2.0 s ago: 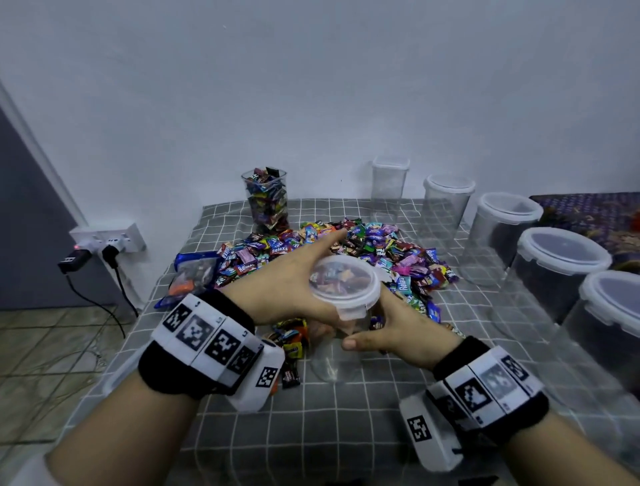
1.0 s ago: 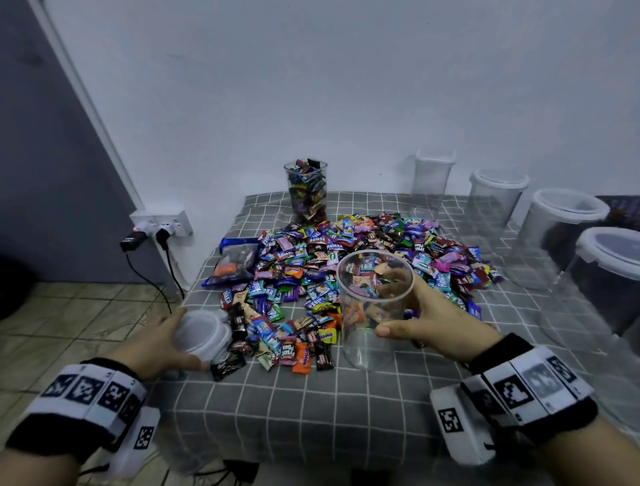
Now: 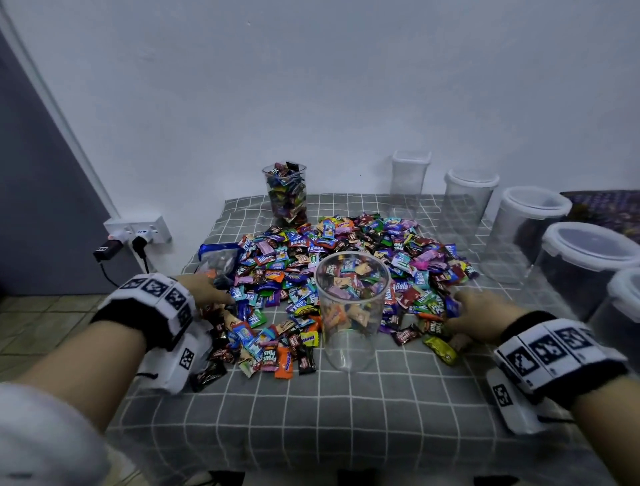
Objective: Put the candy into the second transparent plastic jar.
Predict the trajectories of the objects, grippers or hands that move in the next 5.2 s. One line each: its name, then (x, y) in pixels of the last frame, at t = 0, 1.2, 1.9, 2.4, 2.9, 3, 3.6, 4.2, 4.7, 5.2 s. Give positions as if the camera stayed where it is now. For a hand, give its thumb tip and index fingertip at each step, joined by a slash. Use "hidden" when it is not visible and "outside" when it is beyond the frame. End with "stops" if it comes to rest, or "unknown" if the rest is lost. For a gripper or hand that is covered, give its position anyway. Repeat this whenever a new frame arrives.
handful of wrapped candies: hidden hidden hidden hidden hidden hidden hidden (302, 254) (287, 241) (289, 235)
handful of wrapped candies: hidden hidden hidden hidden hidden hidden hidden (391, 261) (401, 227) (360, 272)
left hand: (237, 299)/(226, 289) (278, 381)/(272, 339) (309, 306)/(273, 291) (312, 274)/(293, 252) (325, 302)/(313, 252) (325, 304)/(320, 264) (317, 278)/(315, 283) (306, 250)/(311, 253) (299, 235)/(307, 234) (300, 230)/(309, 224)
right hand: (440, 323)/(449, 300) (406, 318)/(403, 303) (403, 317)/(404, 304) (393, 278)/(395, 257) (363, 293)/(372, 249) (360, 305)/(361, 259) (368, 281)/(372, 287) (385, 266)/(377, 267) (389, 226)/(379, 220) (356, 269)/(347, 265)

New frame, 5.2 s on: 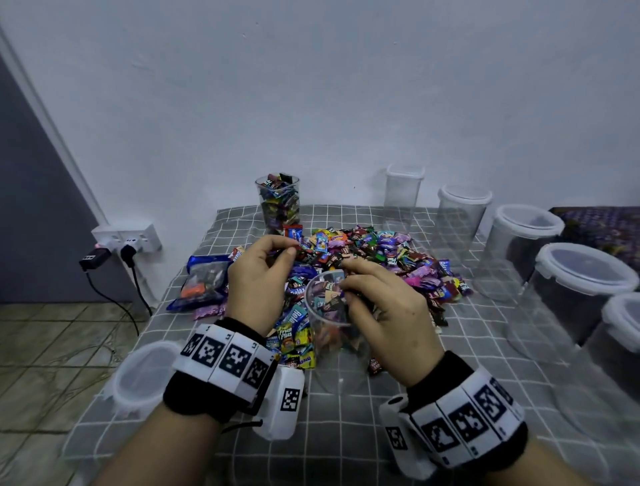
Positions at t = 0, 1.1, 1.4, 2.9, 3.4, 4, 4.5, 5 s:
handful of wrapped candies: (279, 253) (324, 297) (323, 293) hidden hidden hidden hidden hidden
handful of wrapped candies: hidden hidden hidden (291, 317) (280, 297) (277, 256) (279, 249) (307, 243)
handful of wrapped candies: hidden hidden hidden (391, 327) (398, 310) (390, 253) (357, 285) hidden
left hand: (291, 248)/(299, 243) (343, 292)/(344, 298) (334, 283)/(342, 291) (283, 326)/(298, 312) (292, 300)/(292, 296) (296, 258)/(296, 250) (297, 249)/(298, 242) (329, 245)/(327, 234)
right hand: (348, 291)/(339, 286) (323, 342)/(359, 268) (327, 342)/(360, 269) (390, 330)/(374, 321) (399, 306)/(389, 307) (385, 260)/(374, 254) (355, 292)/(337, 276) (333, 346)/(367, 258)

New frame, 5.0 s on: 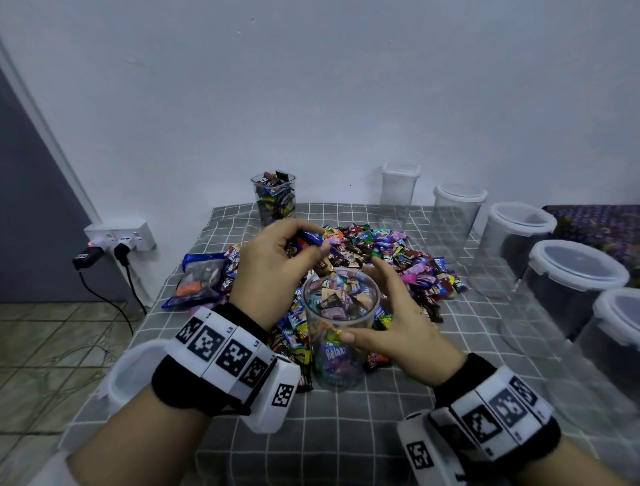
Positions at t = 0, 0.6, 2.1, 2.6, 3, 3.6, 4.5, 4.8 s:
handful of wrapped candies: (305, 240) (349, 282) hidden hidden hidden hidden hidden hidden
handful of wrapped candies: hidden hidden hidden hidden hidden (299, 289) (282, 255) (283, 246)
handful of wrapped candies: hidden hidden hidden hidden hidden hidden (389, 238) (352, 264)
left hand: (326, 242)/(325, 231) (365, 292)/(365, 273) (315, 340)/(325, 293) (318, 325)/(310, 319) (313, 297)/(313, 298) (314, 291)/(314, 280) (303, 256)/(309, 240) (307, 247)/(313, 232)
right hand: (331, 343)/(364, 255) (339, 339)/(351, 274) (349, 345)/(349, 294) (358, 324)/(359, 320) (365, 304)/(365, 312) (360, 327)/(359, 319) (388, 248)/(380, 236) (359, 273)/(345, 258)

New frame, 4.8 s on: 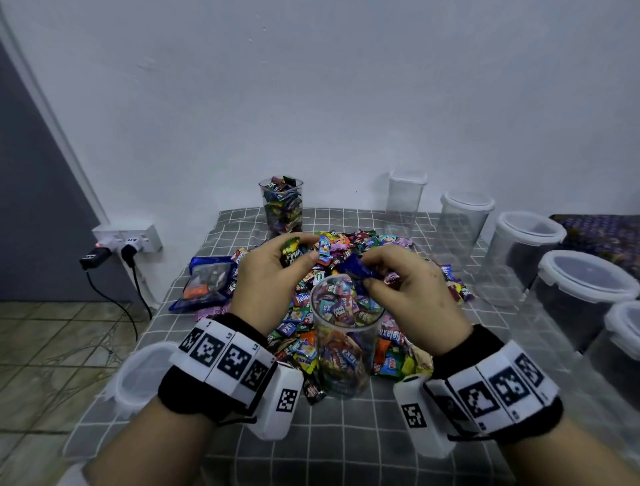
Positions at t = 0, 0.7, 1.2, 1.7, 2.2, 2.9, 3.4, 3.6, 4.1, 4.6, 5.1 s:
handful of wrapped candies: (292, 252) (328, 258) (342, 281) hidden hidden hidden hidden hidden hidden hidden hidden
handful of wrapped candies: hidden hidden hidden hidden hidden (300, 329) (299, 321) (296, 316) (291, 295) (297, 256) (318, 246)
handful of wrapped candies: hidden hidden hidden hidden hidden (387, 344) (386, 342) (388, 336) (397, 314) (378, 273) (351, 305)
left hand: (316, 253)/(322, 238) (353, 264)/(360, 248) (372, 287)/(372, 261) (315, 260)/(323, 252) (300, 333)/(273, 298) (304, 350)/(302, 321) (297, 325)/(296, 320) (299, 318)/(301, 309) (294, 296)/(296, 287) (305, 259)/(308, 242) (324, 248)/(329, 225)
right hand: (367, 280)/(353, 264) (344, 350)/(366, 257) (347, 349)/(351, 286) (345, 355)/(354, 286) (404, 372)/(395, 297) (385, 372)/(367, 331) (391, 342)/(373, 338) (393, 336)/(378, 333) (396, 312)/(388, 310) (371, 279)/(363, 273) (351, 305)/(336, 301)

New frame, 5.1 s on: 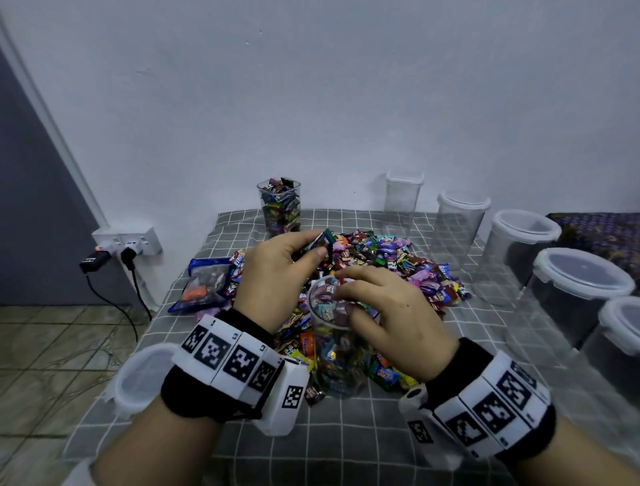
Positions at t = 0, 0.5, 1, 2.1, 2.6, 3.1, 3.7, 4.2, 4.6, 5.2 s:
handful of wrapped candies: (315, 246) (332, 255) (350, 277) hidden hidden hidden hidden hidden hidden hidden
handful of wrapped candies: hidden hidden hidden hidden hidden (298, 345) (295, 333) (294, 318) (281, 295) (293, 263)
handful of wrapped candies: hidden hidden hidden hidden (394, 340) (380, 355) (383, 339) (388, 321) (404, 287) (362, 286)
left hand: (320, 248)/(326, 225) (338, 257)/(347, 231) (363, 282)/(370, 258) (292, 323)/(278, 279) (291, 339)/(264, 307) (301, 385)/(300, 313) (289, 339)/(289, 335) (299, 312)/(298, 309) (288, 292)/(288, 277) (306, 264)/(311, 242)
right hand: (347, 303)/(333, 300) (352, 319)/(345, 270) (339, 344)/(360, 274) (435, 390)/(432, 356) (391, 337)/(398, 333) (375, 387)/(360, 327) (379, 340)/(368, 331) (380, 324)/(370, 310) (395, 292)/(394, 283) (347, 298)/(341, 270)

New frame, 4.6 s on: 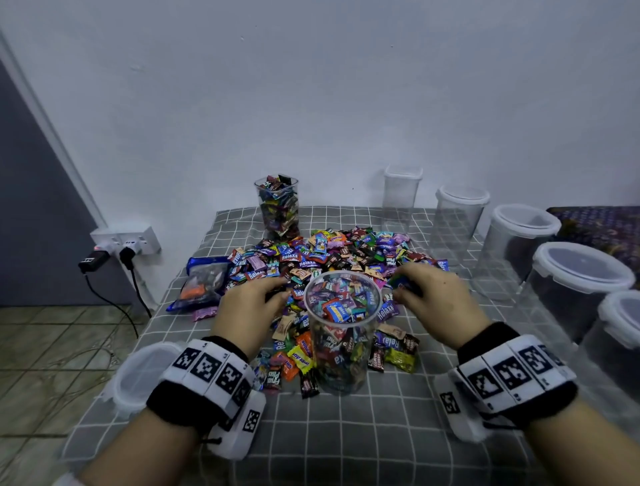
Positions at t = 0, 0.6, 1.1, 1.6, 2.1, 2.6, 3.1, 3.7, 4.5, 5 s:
handful of wrapped candies: (279, 293) (289, 261) (321, 264) (337, 286) hidden hidden hidden hidden hidden hidden
handful of wrapped candies: (402, 284) (359, 283) hidden hidden hidden hidden hidden hidden hidden hidden
left hand: (286, 290)/(285, 275) (302, 261)/(308, 239) (336, 265)/(345, 243) (356, 281)/(359, 274) (362, 285)/(375, 273) (295, 256)/(293, 249) (311, 310)/(281, 283) (310, 317)/(308, 315) (312, 294)/(301, 303) (292, 272)/(290, 278)
right hand: (393, 288)/(392, 279) (344, 296)/(338, 267) (339, 345)/(350, 272) (342, 340)/(347, 276) (338, 343)/(345, 272) (396, 273)/(405, 240) (383, 307)/(401, 273) (365, 328)/(360, 307) (380, 306)/(373, 299) (386, 269)/(385, 263)

